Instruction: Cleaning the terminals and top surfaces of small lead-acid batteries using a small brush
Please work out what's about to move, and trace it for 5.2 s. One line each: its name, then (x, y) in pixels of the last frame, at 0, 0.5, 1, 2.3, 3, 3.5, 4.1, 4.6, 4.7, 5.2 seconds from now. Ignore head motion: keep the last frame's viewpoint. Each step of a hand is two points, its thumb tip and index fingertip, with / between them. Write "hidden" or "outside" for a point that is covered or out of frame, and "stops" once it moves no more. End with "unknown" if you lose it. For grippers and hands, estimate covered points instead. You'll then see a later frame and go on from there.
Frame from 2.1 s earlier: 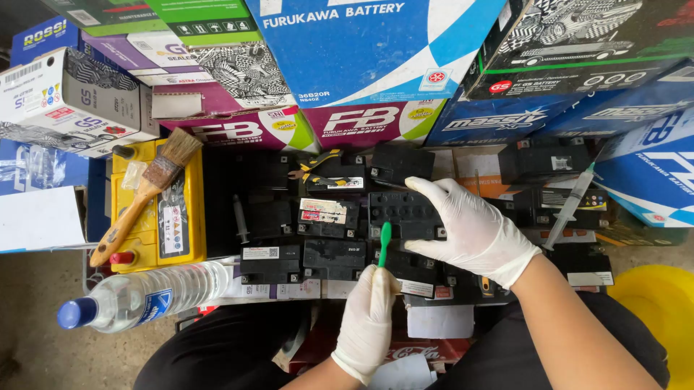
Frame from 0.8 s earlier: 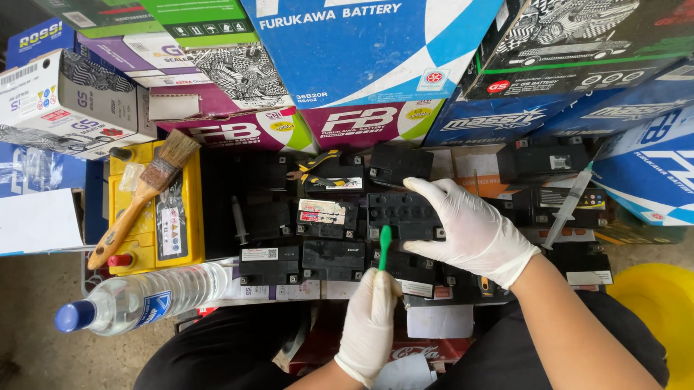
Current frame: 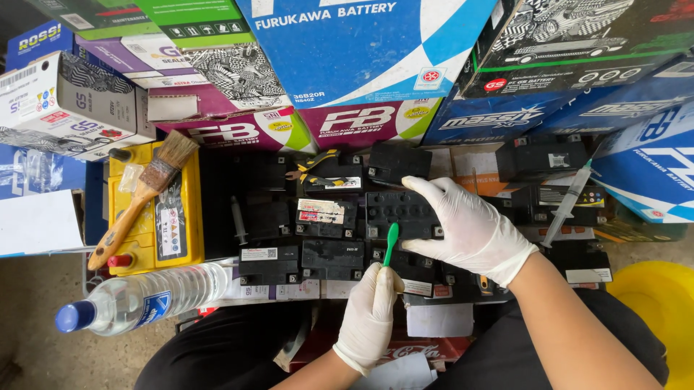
green toothbrush: (388, 253) (387, 255) (391, 263) (391, 261) (390, 261) (392, 266) (397, 266) (391, 261) stops
left hand: (387, 269)/(399, 294) (385, 270)/(396, 289) (388, 278)/(400, 306) (391, 276)/(390, 308) (389, 276)/(394, 308) (391, 279)/(394, 309) (393, 280)/(398, 310) (389, 275)/(399, 305) stops

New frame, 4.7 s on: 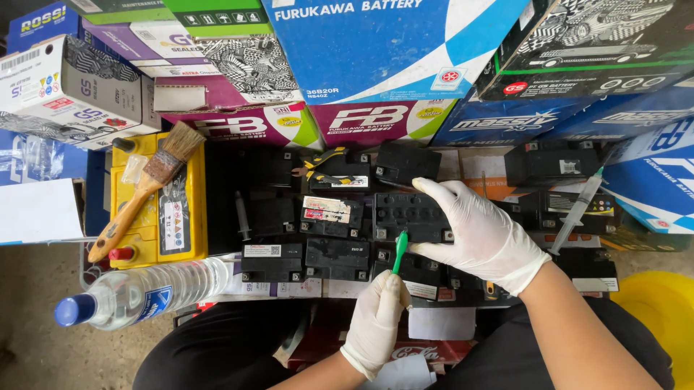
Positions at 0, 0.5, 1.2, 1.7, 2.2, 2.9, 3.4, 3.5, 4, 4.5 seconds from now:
green toothbrush: (397, 261) (397, 258) (409, 269) (408, 268) (403, 260) (405, 261) (421, 269) (422, 268) (405, 257) (395, 251)
left hand: (394, 276)/(403, 307) (394, 272)/(403, 303) (404, 282)/(410, 313) (404, 282)/(411, 312) (399, 275)/(408, 305) (402, 276)/(410, 305) (415, 283)/(420, 308) (416, 282)/(420, 307) (400, 273)/(408, 298) (393, 266)/(404, 295)

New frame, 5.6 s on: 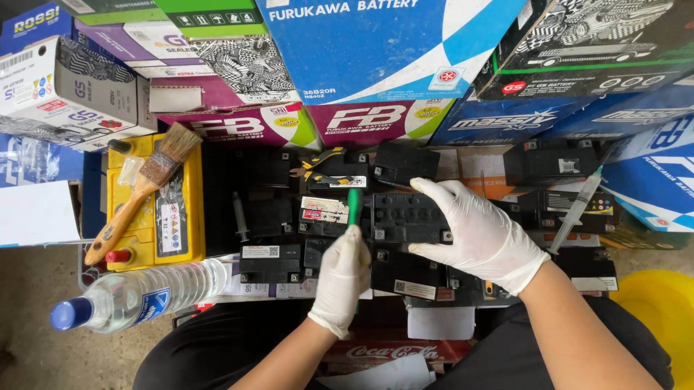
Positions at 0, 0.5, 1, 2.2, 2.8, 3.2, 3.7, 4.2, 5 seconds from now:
green toothbrush: (354, 214) (363, 230) (362, 234) (366, 232) (371, 247) (365, 237) (371, 247) stops
left hand: (355, 228)/(354, 254) (359, 238)/(358, 277) (359, 241)/(358, 282) (365, 239)/(361, 274) (369, 258)/(367, 299) (364, 245)/(363, 286) (369, 257)/(368, 299) (369, 254)/(371, 294) (373, 257)/(379, 276)

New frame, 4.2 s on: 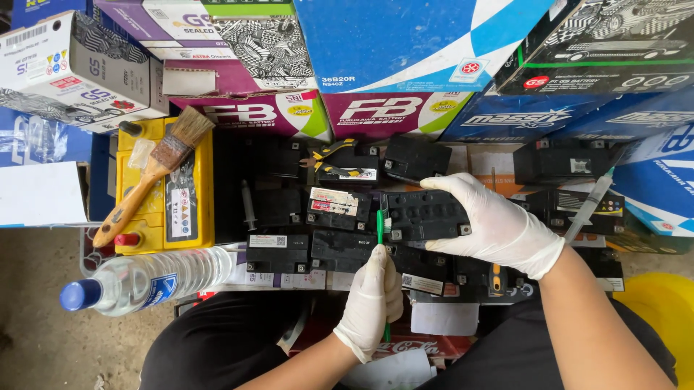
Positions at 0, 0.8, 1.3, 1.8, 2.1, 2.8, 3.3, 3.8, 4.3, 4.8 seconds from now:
green toothbrush: (381, 236) (382, 238) (379, 227) (381, 235) (380, 231) (381, 231) (379, 225) (377, 221) (379, 214) (377, 229)
left hand: (380, 247)/(380, 286) (384, 250)/(389, 269) (379, 236)/(381, 263) (384, 245)/(384, 272) (383, 241)/(382, 271) (381, 240)/(383, 272) (380, 233)/(377, 270) (379, 230)/(378, 260) (381, 224)/(378, 257) (376, 239)/(378, 279)

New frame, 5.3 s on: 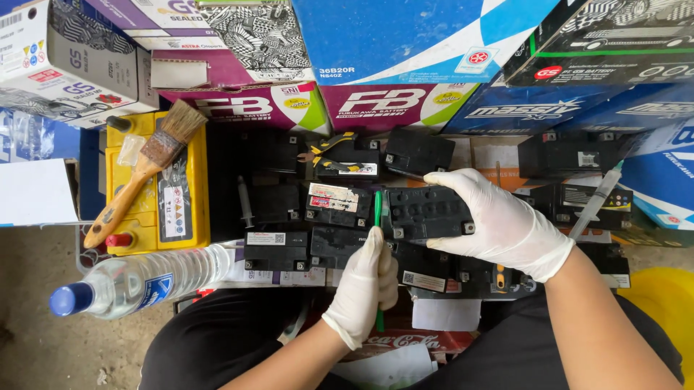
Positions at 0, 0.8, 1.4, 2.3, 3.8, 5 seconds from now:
green toothbrush: (377, 220) (380, 235) (379, 234) (385, 240) (408, 231) (387, 217)
small black lead-acid battery: (428, 212) (427, 214) (424, 216) (416, 214) (437, 206) (436, 200)
left hand: (372, 231)/(377, 270) (377, 244)/(380, 283) (377, 241)/(376, 282) (383, 257)/(400, 267) (412, 253)/(416, 282) (387, 228)/(394, 258)
right hand: (432, 245)/(426, 181) (431, 248)/(428, 179) (408, 248)/(409, 180) (402, 249)/(420, 181) (438, 241)/(461, 170) (435, 232)/(463, 165)

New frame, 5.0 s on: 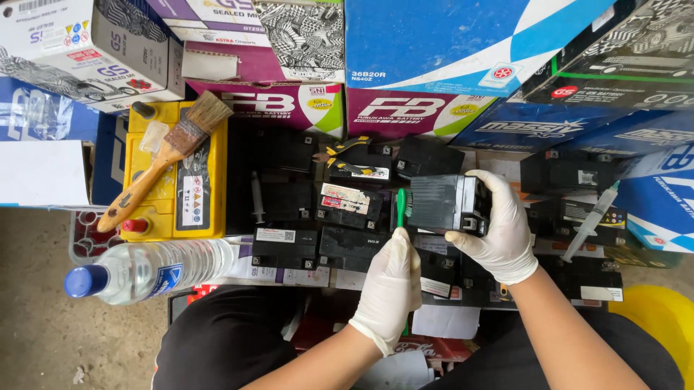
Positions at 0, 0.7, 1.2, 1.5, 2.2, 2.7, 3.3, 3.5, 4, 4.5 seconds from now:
green toothbrush: (400, 218) (420, 207) (421, 212) (407, 206) (413, 194) (400, 196) (395, 200) stops
left hand: (401, 229)/(405, 259) (419, 227)/(430, 238) (414, 234)/(432, 231) (408, 219)/(406, 249) (412, 203)/(410, 237) (401, 205)/(402, 235) (395, 208)/(395, 237) (393, 206)/(394, 237) (391, 208)/(390, 234) (395, 209)/(397, 238)
right hand: (447, 235)/(475, 172) (444, 238)/(471, 175) (445, 237)/(472, 174) (434, 236)/(464, 173) (428, 235)/(458, 169) (428, 237)/(456, 168) (431, 236)/(460, 168) (430, 234)/(458, 168) (434, 232)/(464, 167) (434, 231)/(465, 166)

